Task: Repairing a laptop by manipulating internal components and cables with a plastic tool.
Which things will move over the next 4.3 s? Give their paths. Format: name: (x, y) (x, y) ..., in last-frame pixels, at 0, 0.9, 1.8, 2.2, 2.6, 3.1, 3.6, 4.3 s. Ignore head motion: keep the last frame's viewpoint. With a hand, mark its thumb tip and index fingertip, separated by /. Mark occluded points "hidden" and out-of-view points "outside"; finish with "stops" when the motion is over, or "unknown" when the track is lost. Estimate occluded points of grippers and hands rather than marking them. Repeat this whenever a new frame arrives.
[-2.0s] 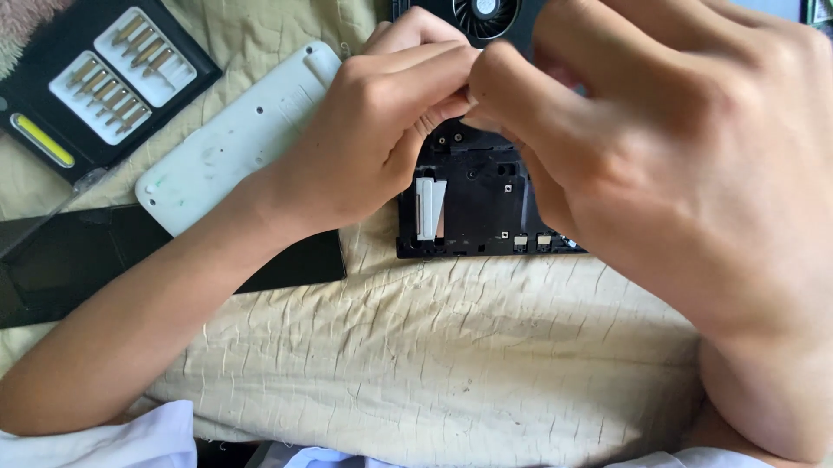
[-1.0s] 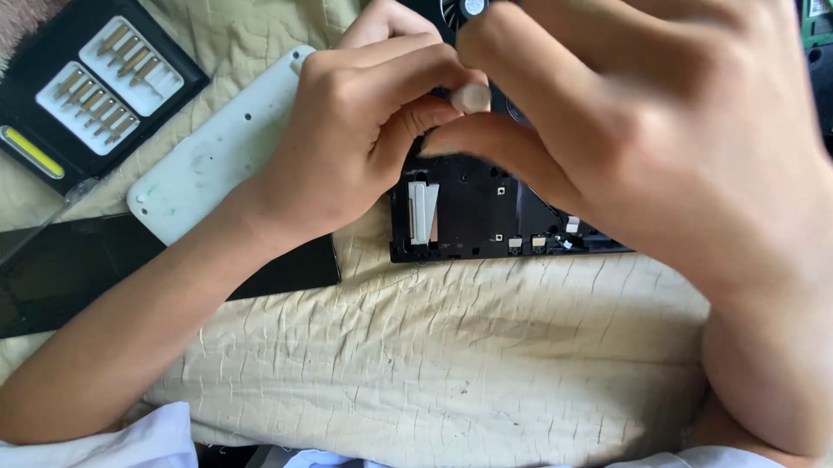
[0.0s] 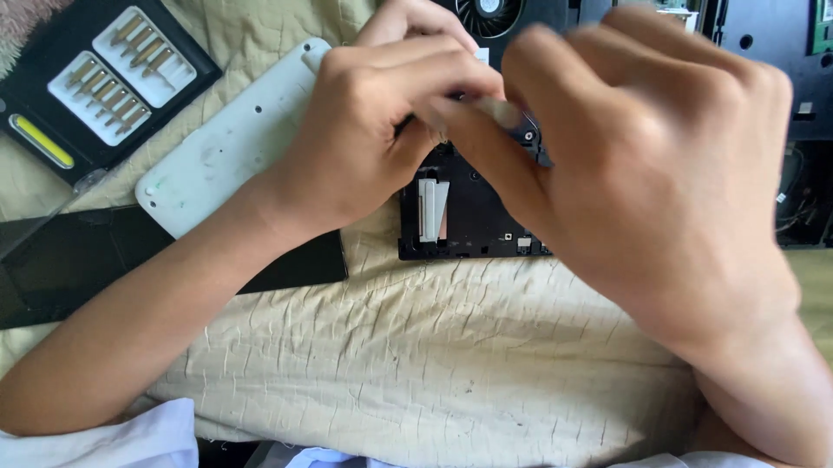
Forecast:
white plastic screwdriver tool: (495, 112) (495, 93) (488, 90) (485, 88) (476, 96) (479, 89) (473, 90) (496, 85)
left hand: (479, 87)/(494, 105) (505, 111)/(489, 96) (420, 124)/(500, 35) (480, 83)/(488, 99) (475, 93)/(485, 98) (441, 128)/(492, 42) (470, 72)/(455, 114) (394, 124)/(497, 5)
right hand: (454, 63)/(585, 147) (463, 40)/(563, 142) (500, 64)/(481, 32) (458, 57)/(538, 122) (525, 72)/(528, 91) (447, 50)/(482, 35) (494, 76)/(627, 160) (465, 68)/(555, 112)

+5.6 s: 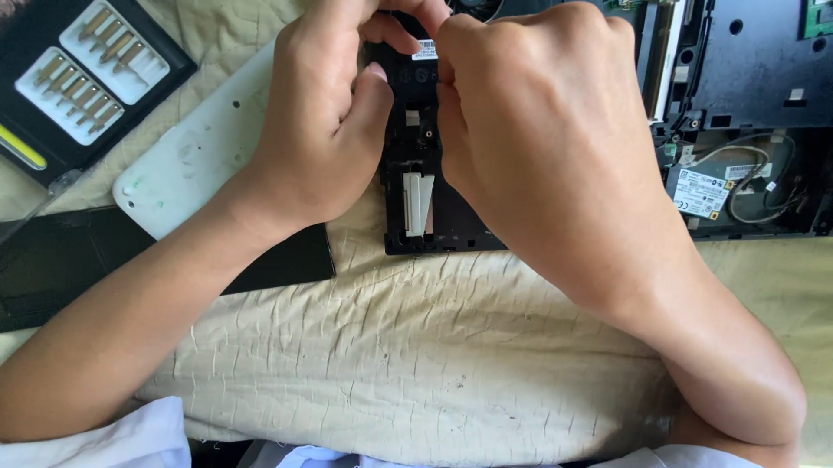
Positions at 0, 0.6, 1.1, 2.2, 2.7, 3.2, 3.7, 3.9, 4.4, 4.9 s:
white plastic screwdriver tool: hidden (498, 48) outside (740, 165) (705, 160) (704, 170) (709, 167) (705, 172) stops
left hand: (372, 79)/(438, 14) (391, 67)/(445, 31) (428, 77)/(464, 41) (554, 263)/(589, 213) (541, 266)/(587, 215) stops
right hand: (460, 48)/(479, 89) (566, 59)/(567, 63) (795, 149)/(810, 137) (704, 151)/(711, 134) (679, 151)/(671, 135) (679, 155)/(656, 149) (685, 151)/(664, 146) (680, 154)/(659, 155) (682, 156)/(654, 160) (682, 157)/(659, 163)

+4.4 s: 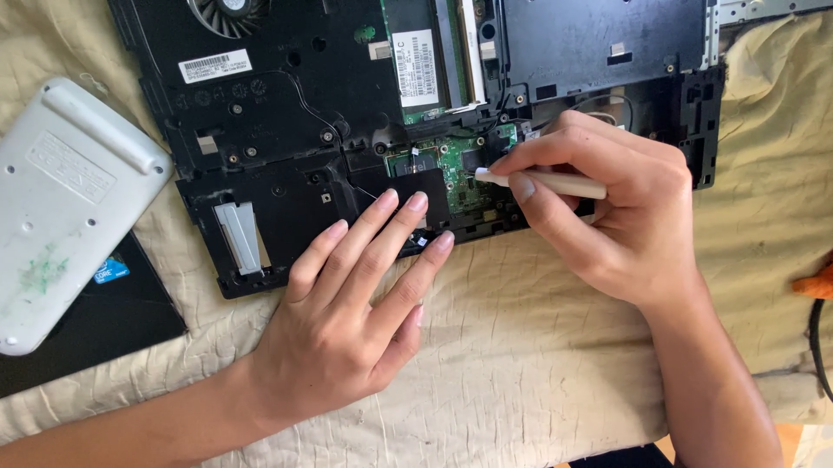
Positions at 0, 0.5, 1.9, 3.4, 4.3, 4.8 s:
white plastic screwdriver tool: (540, 182) (542, 182) (529, 180) (541, 195) stops
right hand: (516, 167)/(495, 173) (517, 168)/(500, 176) (504, 165)/(484, 162) (518, 179)/(496, 187) (511, 181)/(494, 193) (515, 183)/(493, 196)

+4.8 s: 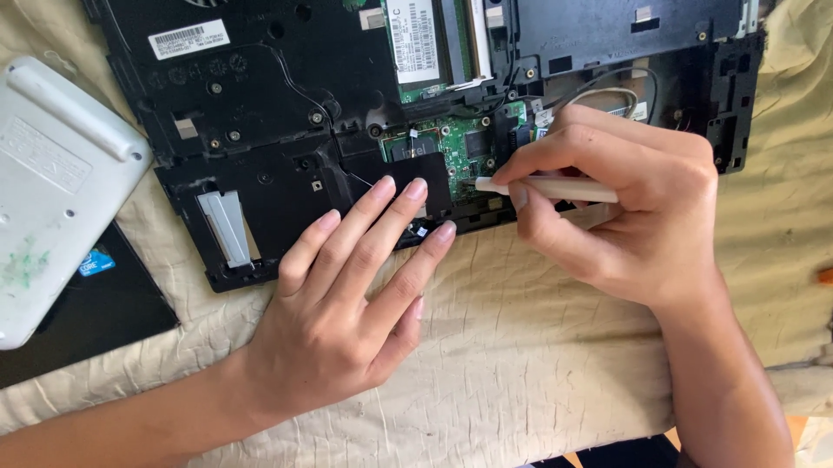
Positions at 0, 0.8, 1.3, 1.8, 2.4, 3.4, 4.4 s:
white plastic screwdriver tool: (545, 189) (543, 188) (541, 190) (537, 187) (546, 180) (543, 176) (556, 175)
right hand: (521, 171)/(497, 186) (514, 170)/(497, 184) (514, 172)/(494, 186) (507, 171)/(491, 184) (509, 168)/(509, 173) (505, 169)/(515, 171) (521, 152)/(543, 168)

